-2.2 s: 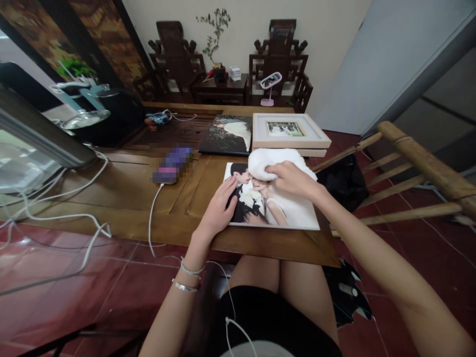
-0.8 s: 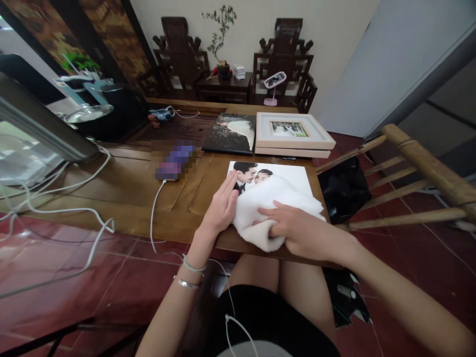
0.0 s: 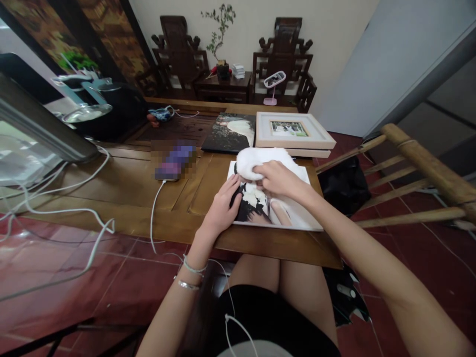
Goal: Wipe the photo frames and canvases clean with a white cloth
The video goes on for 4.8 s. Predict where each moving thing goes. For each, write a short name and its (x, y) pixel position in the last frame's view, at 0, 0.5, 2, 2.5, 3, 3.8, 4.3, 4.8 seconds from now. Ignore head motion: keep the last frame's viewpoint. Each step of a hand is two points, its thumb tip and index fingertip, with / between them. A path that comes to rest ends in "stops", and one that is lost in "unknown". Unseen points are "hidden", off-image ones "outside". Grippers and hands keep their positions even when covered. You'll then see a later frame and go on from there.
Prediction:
white folded cloth: (265, 164) (312, 185) (307, 212) (287, 182) (300, 210) (280, 211) (257, 165) (309, 174)
right hand: (266, 179)/(256, 181) (325, 207)/(309, 208) (329, 239)/(309, 245) (283, 206)/(265, 201) (306, 239)/(280, 232) (298, 240)/(270, 242) (256, 183)/(239, 177) (310, 193)/(294, 188)

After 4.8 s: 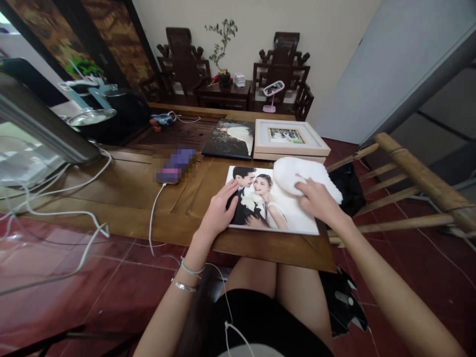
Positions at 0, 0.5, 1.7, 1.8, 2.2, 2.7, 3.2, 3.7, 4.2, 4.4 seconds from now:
white folded cloth: (305, 178) (296, 219) (301, 180) (293, 180) (269, 210) (265, 166) (288, 169) (313, 227) (295, 171) (298, 179)
left hand: (238, 196)/(244, 185) (239, 196)/(244, 185) (234, 195)/(242, 184) (233, 194)/(241, 182) (231, 193)/(238, 177) (239, 195)/(242, 181) (238, 195)/(243, 181) unknown
right hand: (306, 197)/(291, 192) (315, 249)/(288, 247) (302, 201)/(286, 195) (287, 200)/(270, 193) (282, 237)/(260, 246) (272, 184)/(254, 179) (292, 184)/(279, 183) (324, 258)/(307, 265) (300, 187)/(284, 184) (303, 197)/(286, 194)

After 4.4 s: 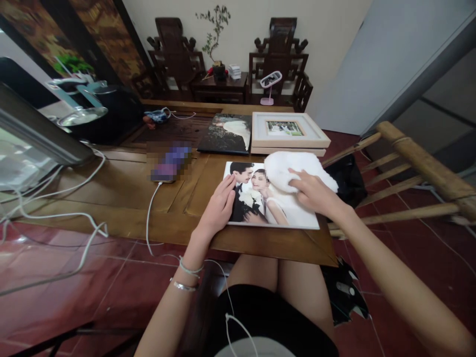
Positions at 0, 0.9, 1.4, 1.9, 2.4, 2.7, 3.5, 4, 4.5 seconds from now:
white folded cloth: (297, 173) (287, 164) (309, 221) (282, 168) (282, 200) (281, 218) (273, 206) (290, 178) (268, 206)
right hand: (303, 192)/(285, 188) (292, 178)/(277, 175) (318, 255)/(297, 257) (283, 184)/(270, 184) (283, 227)/(263, 222) (285, 249)/(258, 243) (262, 233)/(251, 232) (282, 200)/(266, 192) (286, 228)/(264, 237)

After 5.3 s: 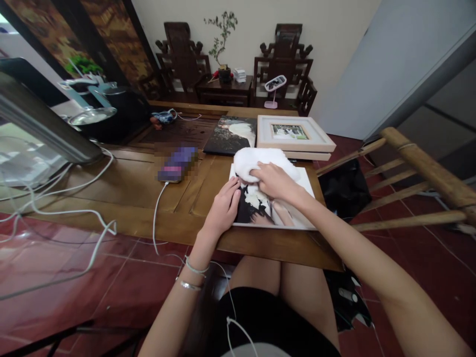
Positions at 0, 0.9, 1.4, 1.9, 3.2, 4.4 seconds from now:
white folded cloth: (263, 166) (319, 225) (296, 165) (311, 231) (284, 176) (295, 174)
right hand: (262, 180)/(251, 180) (340, 258)/(317, 259) (313, 181)/(301, 182) (328, 264)/(300, 266) (277, 194)/(263, 191) (292, 193)/(276, 189)

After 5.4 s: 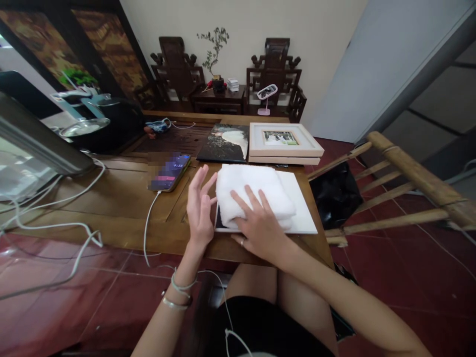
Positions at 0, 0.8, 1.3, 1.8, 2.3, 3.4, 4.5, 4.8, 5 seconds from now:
white folded cloth: (253, 195) (324, 178) (351, 190) (306, 210) (306, 210) (304, 205) (311, 232) (296, 189) (292, 176)
white wedding portrait canvas: (266, 201) (270, 184) (261, 200) (256, 197) (257, 198) stops
left hand: (207, 193)/(204, 168) (224, 190)/(229, 189) (223, 187)/(227, 192) (233, 202)/(227, 189) (234, 204)/(228, 190) (232, 199)/(236, 189) (230, 198)/(234, 184) stops
right hand: (232, 234)/(233, 222) (368, 178)/(326, 160) (342, 213)/(342, 211) (304, 230)/(296, 240) (309, 232)/(297, 240) (307, 227)/(288, 228) (317, 260)/(293, 261) (299, 208)/(279, 204) (291, 190)/(273, 188)

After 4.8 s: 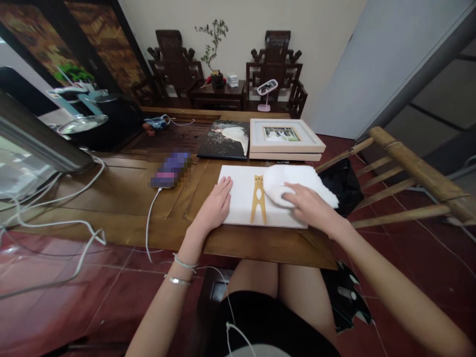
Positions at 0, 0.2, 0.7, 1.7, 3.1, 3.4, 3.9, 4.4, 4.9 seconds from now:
white folded cloth: (297, 185) (293, 172) (306, 218) (303, 216) (266, 180) (267, 222) (264, 179) (271, 197) (243, 165)
right hand: (299, 205)/(280, 201) (292, 187)/(274, 185) (303, 244)/(289, 248) (310, 241)/(285, 240) (246, 196)/(244, 195) (244, 248)/(243, 243) (245, 192)/(240, 189) (266, 211)/(254, 216) (231, 173)/(227, 175)

